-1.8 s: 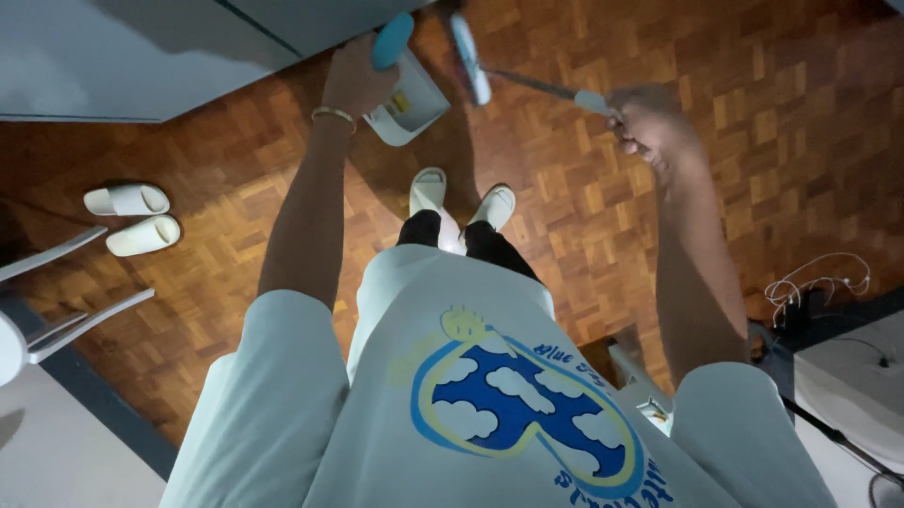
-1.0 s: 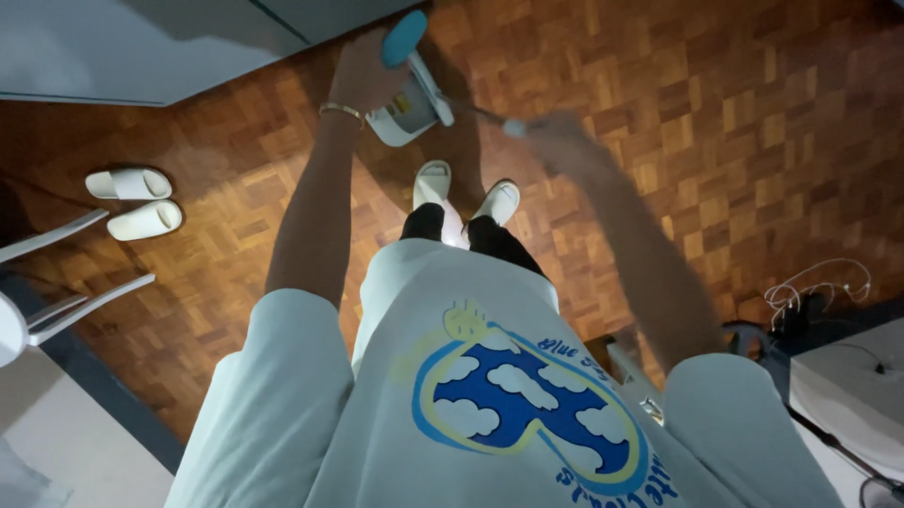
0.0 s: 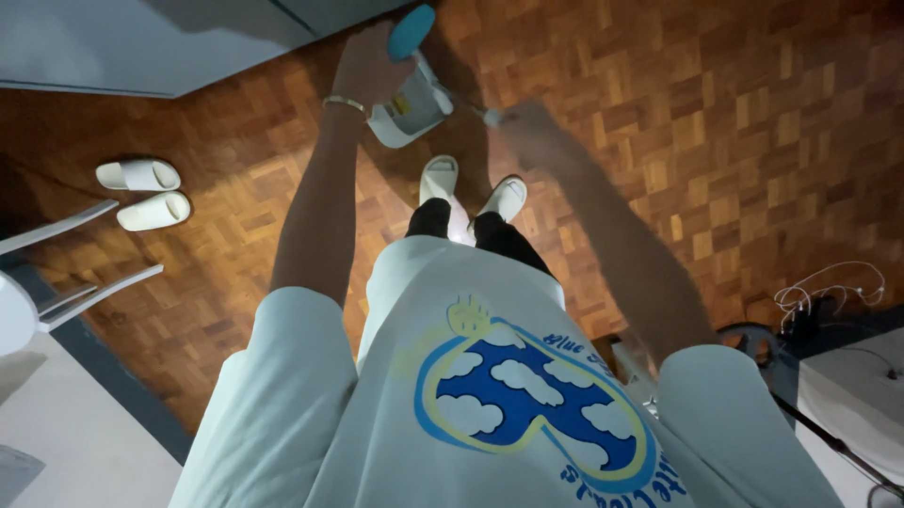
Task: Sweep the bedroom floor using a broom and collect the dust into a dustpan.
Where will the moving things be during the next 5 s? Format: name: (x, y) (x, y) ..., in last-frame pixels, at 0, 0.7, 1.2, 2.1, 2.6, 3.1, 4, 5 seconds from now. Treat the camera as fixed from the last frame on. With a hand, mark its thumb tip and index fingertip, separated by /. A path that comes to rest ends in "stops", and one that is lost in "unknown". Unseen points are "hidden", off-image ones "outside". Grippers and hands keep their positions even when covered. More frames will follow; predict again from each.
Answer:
white dustpan with blue handle: (407, 93) (399, 103) (397, 97) (526, 88) (526, 94) (536, 120) (353, 141) (255, 214)
broom with metal pole: (466, 103) (525, 63) (475, 99) (637, 83) (589, 126) (642, 129) (406, 125) (328, 181)
left hand: (412, 59)/(398, 46) (409, 63)/(393, 48) (417, 55)/(398, 41) (525, 81)/(519, 70) (535, 88)/(531, 71) (538, 101)/(536, 85) (328, 140)/(314, 125) (237, 216)/(212, 195)
right hand: (506, 126)/(503, 138) (536, 106)/(536, 119) (539, 109)/(538, 115) (645, 121)/(640, 135) (633, 164)/(635, 173) (658, 196)/(677, 190) (437, 190)/(438, 178) (380, 230)/(374, 214)

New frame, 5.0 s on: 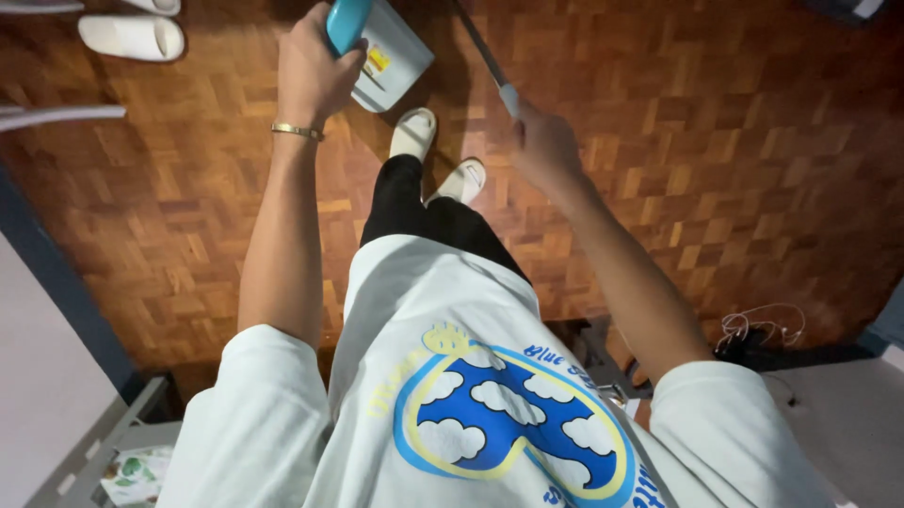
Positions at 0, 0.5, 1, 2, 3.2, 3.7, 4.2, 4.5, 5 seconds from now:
white dustpan with blue handle: (379, 54) (379, 116) (318, 150) (278, 180) (300, 257) (302, 276) (310, 281) (306, 282) (307, 289)
broom with metal pole: (480, 45) (476, 84) (432, 73) (390, 85) (385, 143) (389, 200) (432, 150) (393, 200) (352, 279)
left hand: (357, 48)/(335, 6) (349, 119)/(338, 108) (298, 161)/(286, 149) (266, 188)/(250, 173) (293, 271)/(280, 262) (304, 284)/(287, 280) (308, 293)/(292, 284) (302, 292)/(289, 284) (300, 299)/(283, 282)
right hand: (520, 126)/(513, 105) (505, 153)/(503, 130) (471, 136)/(463, 106) (438, 135)/(431, 115) (439, 168)/(427, 152) (470, 221)/(467, 198) (455, 173)/(452, 163) (427, 235)/(423, 223) (417, 295)/(411, 276)

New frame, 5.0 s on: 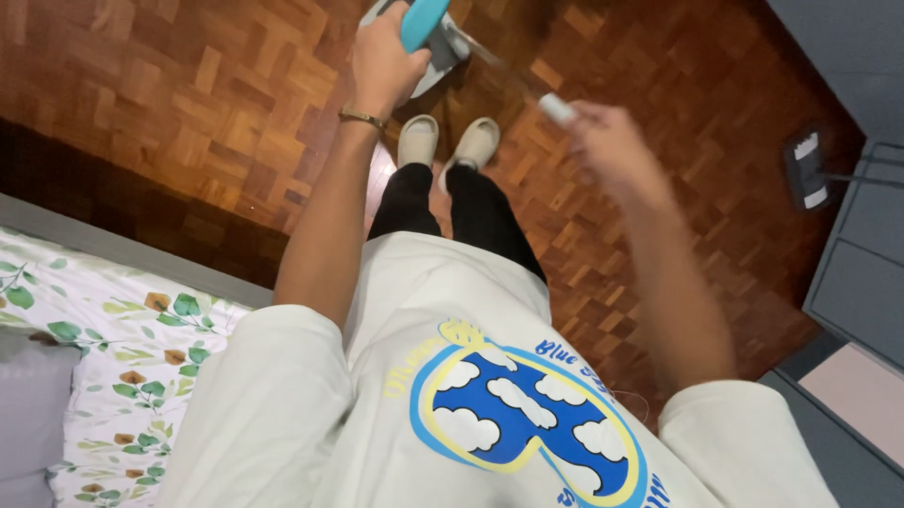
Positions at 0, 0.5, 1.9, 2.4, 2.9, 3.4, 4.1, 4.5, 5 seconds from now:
white dustpan with blue handle: (431, 45) (408, 52) (390, 98) (384, 119) (310, 150) (296, 139) (279, 152) (227, 188) (214, 186)
broom with metal pole: (501, 65) (621, 12) (569, 41) (438, 134) (446, 60) (416, 14) (322, 114) (319, 38) (271, 105)
left hand: (412, 53)/(413, 12) (391, 48)/(374, 38) (365, 107)/(353, 106) (366, 134)/(344, 137) (284, 169)/(273, 164) (287, 152)/(269, 148) (265, 160)/(260, 163) (206, 202)/(201, 202) (206, 200)/(206, 204)
right hand: (575, 121)/(562, 107) (649, 43)/(646, 33) (597, 76)/(587, 71) (482, 182)/(479, 172) (528, 48)/(517, 37) (420, 28)/(411, 10) (389, 99)/(388, 89) (318, 27)/(319, 21) (333, 129)/(331, 121)

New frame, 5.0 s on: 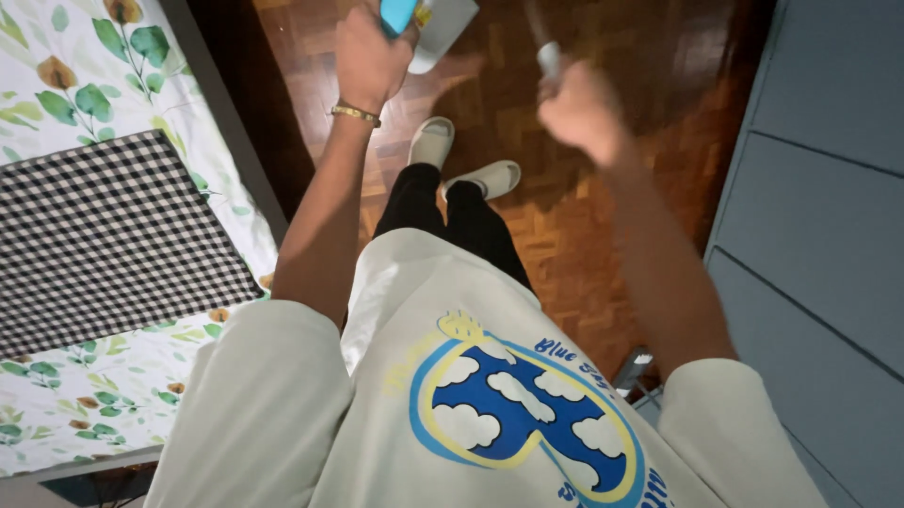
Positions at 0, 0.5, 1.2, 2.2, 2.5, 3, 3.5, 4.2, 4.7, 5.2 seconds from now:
white dustpan with blue handle: (429, 23) (413, 19) outside outside outside (581, 39) (598, 62) (697, 119) (692, 123) (687, 124)
broom with metal pole: (538, 28) (496, 24) outside outside outside (675, 40) (644, 133) (816, 181) (725, 170) (755, 189)
left hand: (409, 24)/(400, 25) (399, 25)/outside (390, 13)/outside outside (466, 2)/outside (565, 56)/(569, 31) (585, 80)/(592, 34) (691, 122)/(703, 100) (696, 110)/(683, 93) (687, 111)/(681, 98)
right hand: (560, 98)/(554, 88) (568, 43)/(558, 41) outside outside (685, 18)/(673, 7) (685, 114)/(674, 103) (695, 195)/(682, 173) (821, 227)/(797, 223) (695, 219)/(689, 215) (797, 256)/(785, 240)

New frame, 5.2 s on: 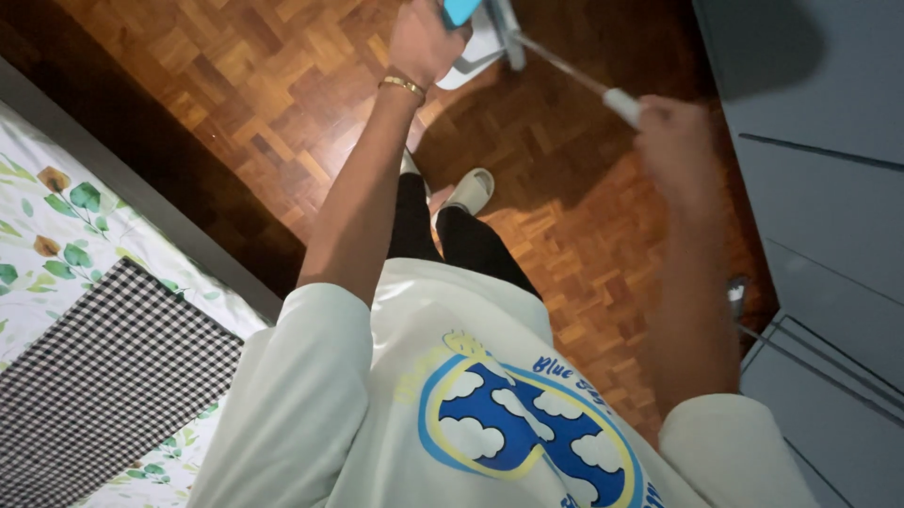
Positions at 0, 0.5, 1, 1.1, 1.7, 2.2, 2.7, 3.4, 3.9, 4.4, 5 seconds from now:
white dustpan with blue handle: (475, 37) (493, 35) (523, 31) (521, 31) (559, 58) (616, 122) (631, 105) (617, 117) (590, 136) (542, 176) (319, 192)
broom with metal pole: (559, 65) (665, 28) (585, 72) (571, 82) (653, 129) (698, 190) (631, 178) (606, 197) (632, 227) (546, 237) (403, 181)
left hand: (461, 24)/(450, 15) (493, 22)/(478, 6) (521, 9)/(498, 3) (520, 8)/(497, 0) (558, 77)/(572, 45) (619, 147)/(626, 131) (623, 151)/(628, 128) (605, 157)/(617, 140) (591, 174)/(588, 157) (546, 196)/(549, 178) (312, 209)/(293, 185)
right hand: (646, 115)/(638, 102) (674, 78)/(667, 77) (590, 150)/(596, 149) (591, 158)/(591, 162) (733, 208)/(724, 199) (695, 230)/(684, 234) (612, 238)/(605, 227) (583, 265)/(576, 250) (605, 280)/(600, 272) (546, 298)/(540, 288) (453, 249)/(448, 243)

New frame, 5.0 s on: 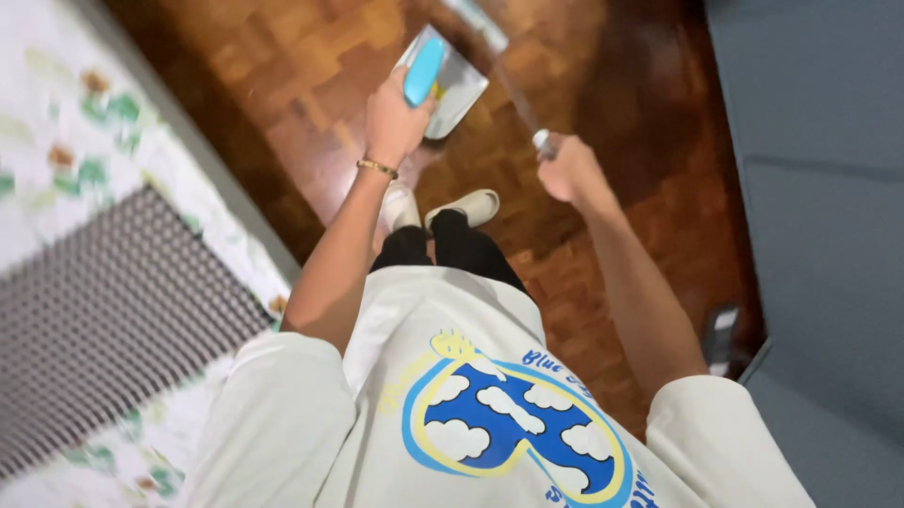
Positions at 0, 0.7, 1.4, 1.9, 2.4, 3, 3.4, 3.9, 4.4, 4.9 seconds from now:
white dustpan with blue handle: (438, 82) (241, 161) (218, 180) (213, 186) (243, 199) (261, 260) (298, 279) (392, 340) (447, 390) (458, 398)
broom with metal pole: (514, 90) (326, 85) (245, 95) outside (290, 121) (198, 124) (270, 209) (340, 302) (369, 336) (398, 341)
left hand: (429, 97)/(412, 72) (256, 181)/(235, 169) (230, 208)/(205, 198) (249, 210)/(238, 207) (268, 215)/(246, 221) (295, 254)/(277, 260) (324, 273)/(315, 277) (413, 342)/(412, 348) (470, 388)/(470, 394) (470, 398)/(474, 402)
right hand: (552, 165)/(543, 162) (388, 117)/(394, 116) (312, 98)/(314, 92) outside (334, 75)/(346, 81) (221, 65)/(236, 71) (296, 152)/(305, 152) (335, 253)/(336, 242) (390, 287)/(383, 287) (421, 289)/(417, 284)

